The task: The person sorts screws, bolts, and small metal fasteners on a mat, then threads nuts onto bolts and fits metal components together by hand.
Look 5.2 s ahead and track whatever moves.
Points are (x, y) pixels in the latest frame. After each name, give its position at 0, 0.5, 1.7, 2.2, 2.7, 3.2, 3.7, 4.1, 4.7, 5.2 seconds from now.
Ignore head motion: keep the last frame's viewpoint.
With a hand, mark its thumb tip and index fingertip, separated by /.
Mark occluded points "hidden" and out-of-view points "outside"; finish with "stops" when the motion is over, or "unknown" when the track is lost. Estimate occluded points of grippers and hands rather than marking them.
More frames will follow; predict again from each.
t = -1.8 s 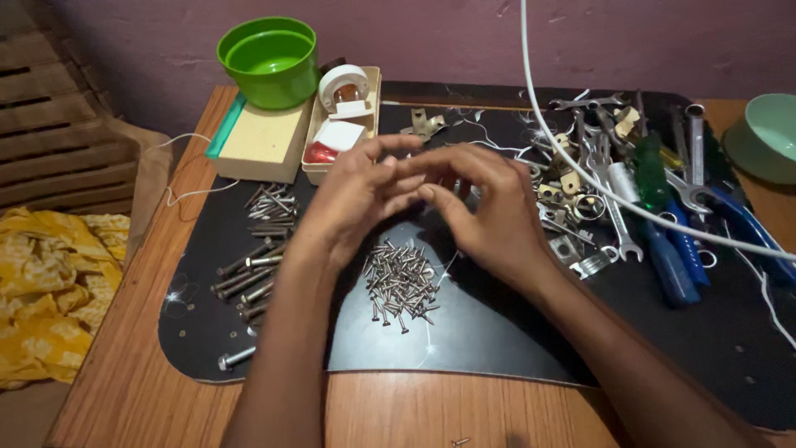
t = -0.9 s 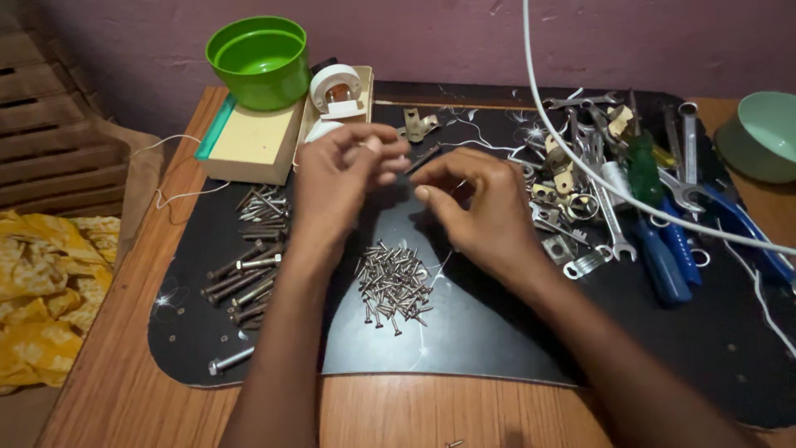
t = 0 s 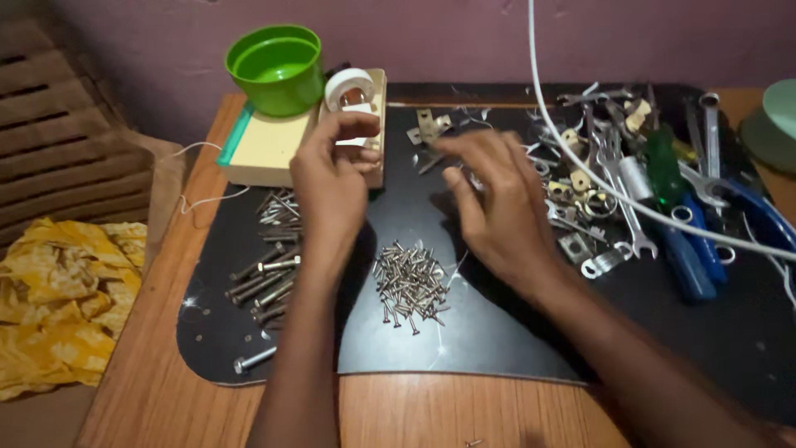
left hand: (347, 160)/(372, 119) (377, 166)/(363, 88) (393, 174)/(393, 162) (393, 172)/(393, 163) (400, 174)/(401, 166) (404, 174)/(406, 165) (430, 174)/(424, 148) (444, 166)/(436, 146) (404, 142)/(393, 143) (402, 159)/(397, 151)
right hand: (452, 172)/(439, 146) (449, 172)/(443, 105) (471, 175)/(481, 170) (498, 123)/(492, 124) (453, 181)/(456, 171) (460, 176)/(468, 164) (455, 162)/(464, 161) (447, 149)/(445, 162) (470, 165)/(453, 155) (449, 223)/(441, 218)

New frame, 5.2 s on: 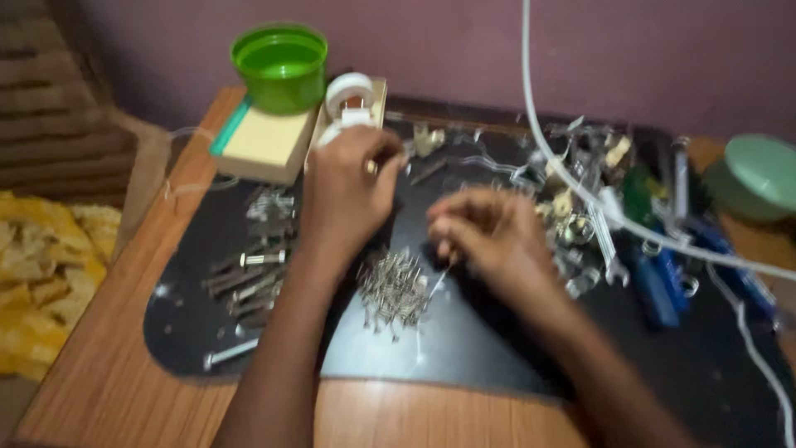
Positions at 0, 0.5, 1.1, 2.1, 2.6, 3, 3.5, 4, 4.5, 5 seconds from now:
left hand: (399, 157)/(395, 149) (392, 156)/(405, 148) (415, 156)/(412, 148) (455, 191)/(451, 199) (394, 115)/(388, 132) (412, 122)/(400, 136) (416, 134)/(412, 133) (416, 135)/(385, 56) (428, 135)/(369, 53) (420, 146)/(404, 86)
right hand: (439, 224)/(432, 219) (425, 243)/(414, 235) (435, 227)/(426, 211) (458, 202)/(457, 196) (414, 246)/(416, 243) (406, 258)/(402, 248) (431, 217)/(454, 131) (442, 213)/(478, 121) (461, 191)/(513, 113) (463, 193)/(494, 121)

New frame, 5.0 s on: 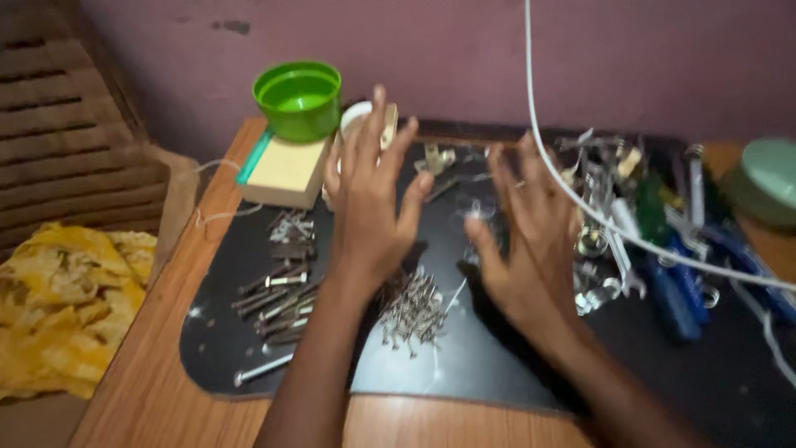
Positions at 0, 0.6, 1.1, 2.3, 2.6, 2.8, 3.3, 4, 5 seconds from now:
flat metal washer: (533, 247) (533, 247) (533, 247) (523, 249) (525, 234) (540, 179) (494, 203) (443, 183) (421, 165)
left hand: (426, 177)/(411, 124) (417, 188)/(412, 144) (418, 197)/(419, 158) (434, 208)/(442, 184) (436, 205)/(446, 186) (464, 196)/(470, 178) (461, 197)/(462, 186) (439, 178)/(443, 183) (409, 179)/(416, 152)
right hand: (467, 221)/(494, 157) (560, 217)/(559, 206) (558, 223)/(562, 214) (517, 261)/(527, 246) (523, 238)/(538, 233) (536, 198)/(540, 199) (501, 207)/(501, 194) (576, 227)/(578, 222) (541, 209)/(552, 207)

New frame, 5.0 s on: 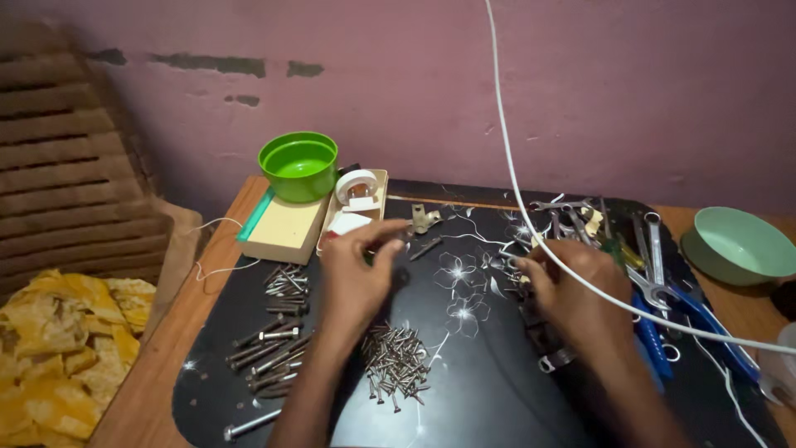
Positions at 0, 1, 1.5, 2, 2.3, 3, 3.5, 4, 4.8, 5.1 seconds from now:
flat metal washer: (409, 231) (281, 241) (253, 298) (254, 314) (257, 309) stops
silver U-shaped pipe clamp: (556, 360) (556, 360) (556, 360) (556, 360) (556, 360) (556, 360) (556, 360) (584, 342) (501, 306) (469, 305)
left hand: (399, 245)/(404, 221) (261, 256)/(268, 235) (240, 316)/(243, 302) (234, 320)/(240, 313) (238, 315)/(243, 305) (414, 270)/(423, 253) (547, 337)/(539, 315) (590, 365)/(582, 345) (492, 286)/(494, 287) (453, 288)/(456, 284)
right hand: (520, 267)/(531, 264) (495, 275)/(504, 273) (479, 284)/(488, 280) (514, 259)/(520, 254) (535, 260)/(540, 254) (538, 285)/(545, 277) (557, 274)/(560, 266) (562, 270)/(562, 264) (518, 311)/(513, 298) (485, 318)/(477, 309)

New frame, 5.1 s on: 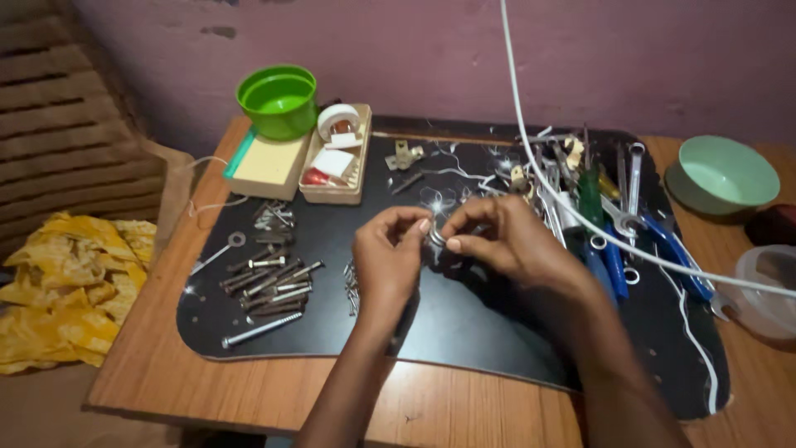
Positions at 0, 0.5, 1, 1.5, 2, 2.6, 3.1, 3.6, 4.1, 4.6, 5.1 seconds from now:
silver U-shaped pipe clamp: (437, 238) (488, 265) (544, 296) (558, 304) (571, 333) (566, 353) stops
square metal bracket with hole: (509, 267) (509, 267) (509, 267) (509, 267) (522, 265) (518, 274) (516, 277) (514, 282) (508, 283) (563, 320) (559, 331)
left hand: (424, 222)/(427, 219) (411, 223)/(416, 220) (428, 261)/(442, 252) (448, 296)/(467, 277) (492, 302)/(519, 271) (499, 307)/(520, 281) (507, 298)/(515, 292) (498, 269)/(504, 261) (496, 269)/(502, 261) (515, 309)/(528, 298) (509, 307)/(523, 296)
right hand: (449, 249)/(443, 241) (535, 205)/(538, 197) (556, 314)/(552, 301) (564, 318)/(568, 304) (575, 352)/(584, 337) (562, 317)/(557, 300) (577, 277)/(569, 264) (536, 287)/(532, 256) (526, 295)/(523, 282) (577, 332)/(575, 319) (578, 300)/(571, 284)

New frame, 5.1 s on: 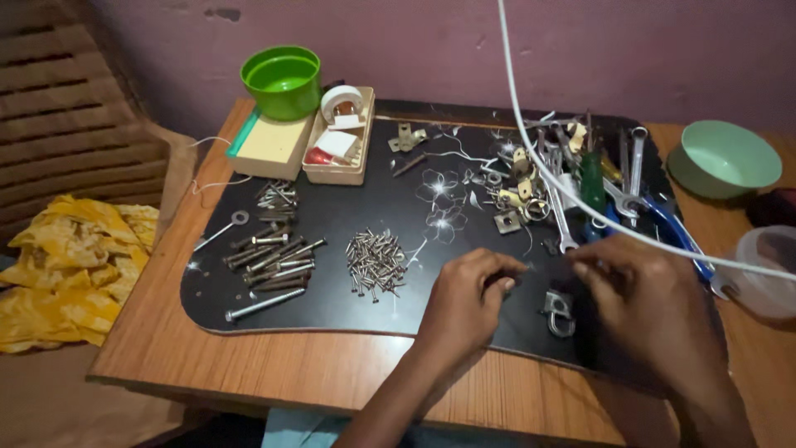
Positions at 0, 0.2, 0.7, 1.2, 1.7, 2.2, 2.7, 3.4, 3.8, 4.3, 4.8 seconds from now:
square metal bracket with hole: (507, 223) (507, 223) (501, 240) (506, 245) (574, 288) (557, 295) (561, 307) stops
left hand: (506, 281)/(520, 270) (499, 264)/(513, 257) (481, 274)/(499, 252) (486, 262)/(499, 247) (506, 267)/(511, 254) (524, 286)/(528, 269) (510, 283)/(519, 270) (496, 290)/(509, 273) (502, 287)/(519, 267) (504, 293)/(523, 271) (501, 291)/(517, 277)
right hand: (575, 274)/(568, 259) (546, 259)/(537, 243) (517, 247)/(510, 230) (513, 256)/(506, 225) (576, 310)/(582, 276) (560, 319)/(574, 292) (567, 279)/(570, 262) (521, 206)/(514, 198) (523, 208)/(515, 201) (522, 218)/(512, 215) (512, 230)/(508, 218)

